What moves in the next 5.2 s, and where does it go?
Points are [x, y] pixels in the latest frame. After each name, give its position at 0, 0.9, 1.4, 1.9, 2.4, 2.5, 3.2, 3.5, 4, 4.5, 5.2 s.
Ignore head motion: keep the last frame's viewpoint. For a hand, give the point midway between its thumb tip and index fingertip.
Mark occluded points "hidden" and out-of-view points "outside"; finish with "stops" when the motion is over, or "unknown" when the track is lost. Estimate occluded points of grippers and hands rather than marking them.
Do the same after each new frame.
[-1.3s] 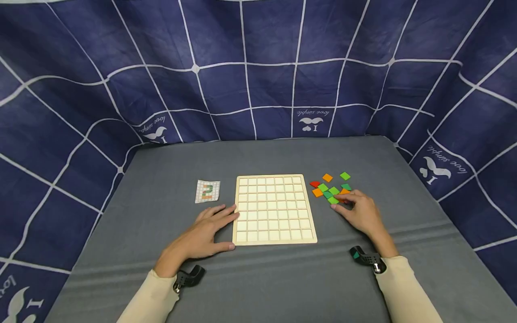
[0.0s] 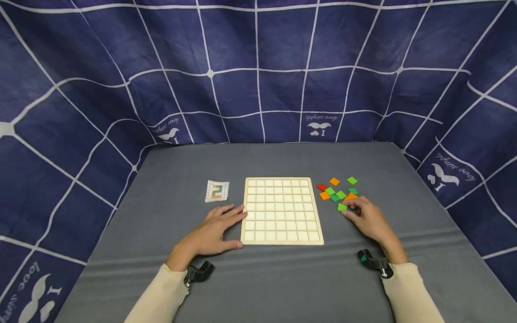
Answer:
light green square tile: [342, 207] [304, 186] [281, 184] [272, 187] [271, 188] stops
right hand: [343, 210] [303, 189] [279, 186] [269, 189] [268, 190] [268, 190] [267, 191] [267, 191] [267, 193] [272, 185] [309, 184]

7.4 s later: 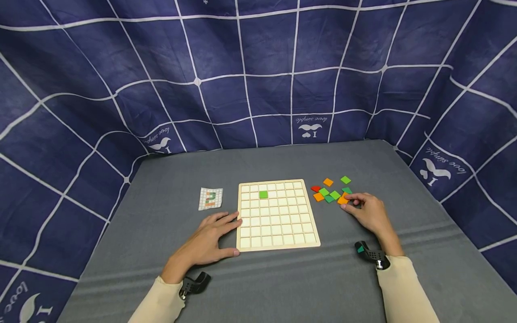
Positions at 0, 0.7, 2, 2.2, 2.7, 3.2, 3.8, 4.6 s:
orange square tile: [343, 201] [343, 202] [342, 203] [340, 201] [332, 197] [313, 187] [287, 183] [272, 188]
right hand: [344, 204] [345, 206] [343, 207] [341, 205] [333, 200] [314, 190] [286, 187] [272, 192]

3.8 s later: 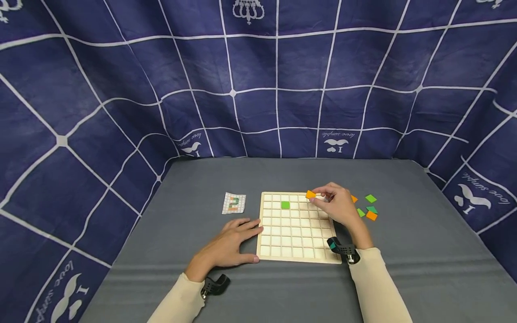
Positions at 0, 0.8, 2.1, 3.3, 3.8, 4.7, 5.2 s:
orange square tile: [311, 195] [295, 198] [294, 203] stops
right hand: [310, 198] [295, 202] [293, 206] [293, 206] [298, 198] [336, 191] [341, 197]

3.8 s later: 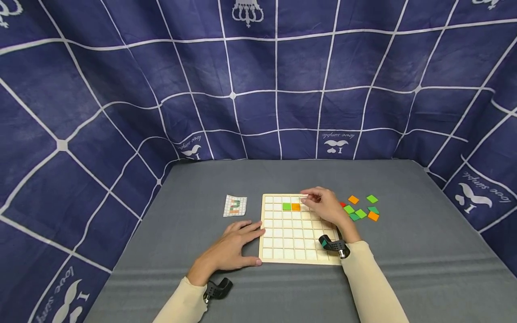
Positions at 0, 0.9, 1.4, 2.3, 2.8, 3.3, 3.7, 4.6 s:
red quarter-circle tile: [343, 205] [343, 205] [343, 205] [340, 202] [340, 201] [332, 197] [320, 203] [305, 205]
right hand: [300, 199] [337, 192] [342, 197] [338, 204] [337, 202] [328, 200] [317, 206] [301, 209]

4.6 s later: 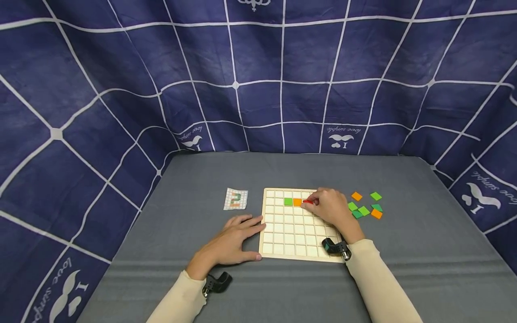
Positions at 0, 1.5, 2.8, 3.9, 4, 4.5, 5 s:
right hand: [303, 205] [303, 206] [344, 194] [389, 208] [388, 210] [383, 217] [383, 216]

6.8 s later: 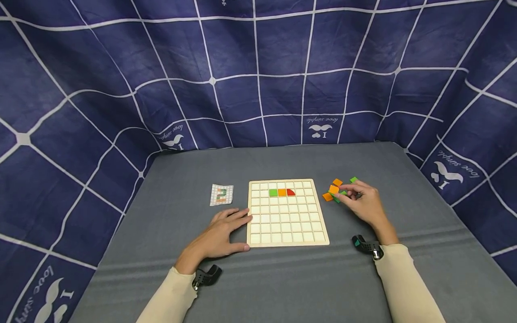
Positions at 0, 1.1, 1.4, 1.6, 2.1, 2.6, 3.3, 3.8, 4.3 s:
orange square tile: [334, 189] [298, 188] [293, 193] [292, 195] [292, 198] stops
right hand: [339, 195] [300, 192] [295, 197] [294, 198] [293, 201] stops

